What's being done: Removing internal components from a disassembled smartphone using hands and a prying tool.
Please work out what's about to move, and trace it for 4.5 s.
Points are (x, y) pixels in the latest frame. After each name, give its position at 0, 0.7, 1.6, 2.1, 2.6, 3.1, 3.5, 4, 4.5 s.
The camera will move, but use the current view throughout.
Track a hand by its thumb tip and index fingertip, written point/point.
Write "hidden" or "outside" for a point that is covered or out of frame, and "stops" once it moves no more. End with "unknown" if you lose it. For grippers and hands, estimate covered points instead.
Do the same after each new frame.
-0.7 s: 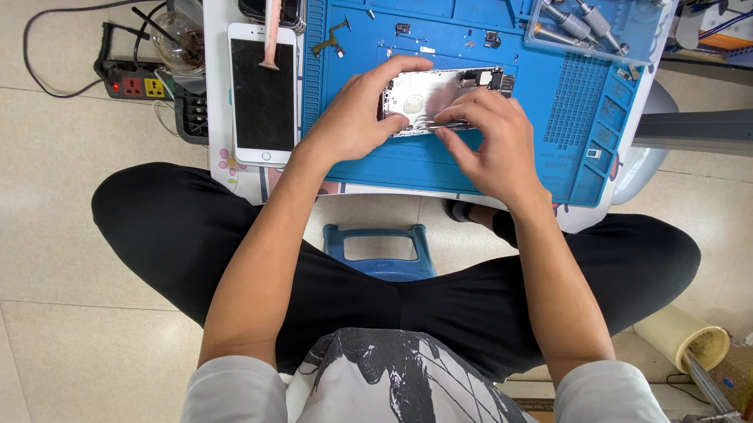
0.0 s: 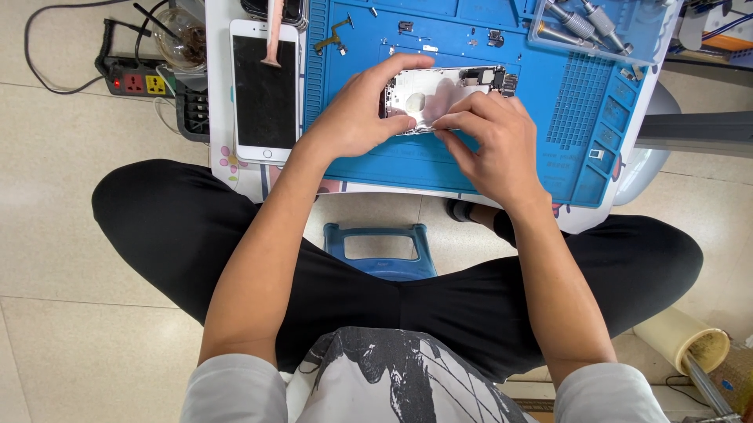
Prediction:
curved metal tweezers: (445, 128) (449, 127) (447, 133) (457, 123) (429, 144) (426, 152) stops
left hand: (416, 124)/(432, 63) (413, 131)/(431, 63) (418, 131)/(430, 65) (408, 127)/(428, 65) (411, 127)/(425, 66) (406, 107)/(418, 55) (391, 126)/(397, 109) (393, 124)/(394, 116) (392, 125)/(389, 119)
right hand: (437, 127)/(438, 125) (446, 131)/(444, 125) (442, 135)/(439, 131) (447, 134)/(448, 120) (427, 136)/(418, 132) (449, 124)/(426, 130) (446, 119)/(427, 124) (442, 117)/(424, 122) (447, 124)/(426, 128)

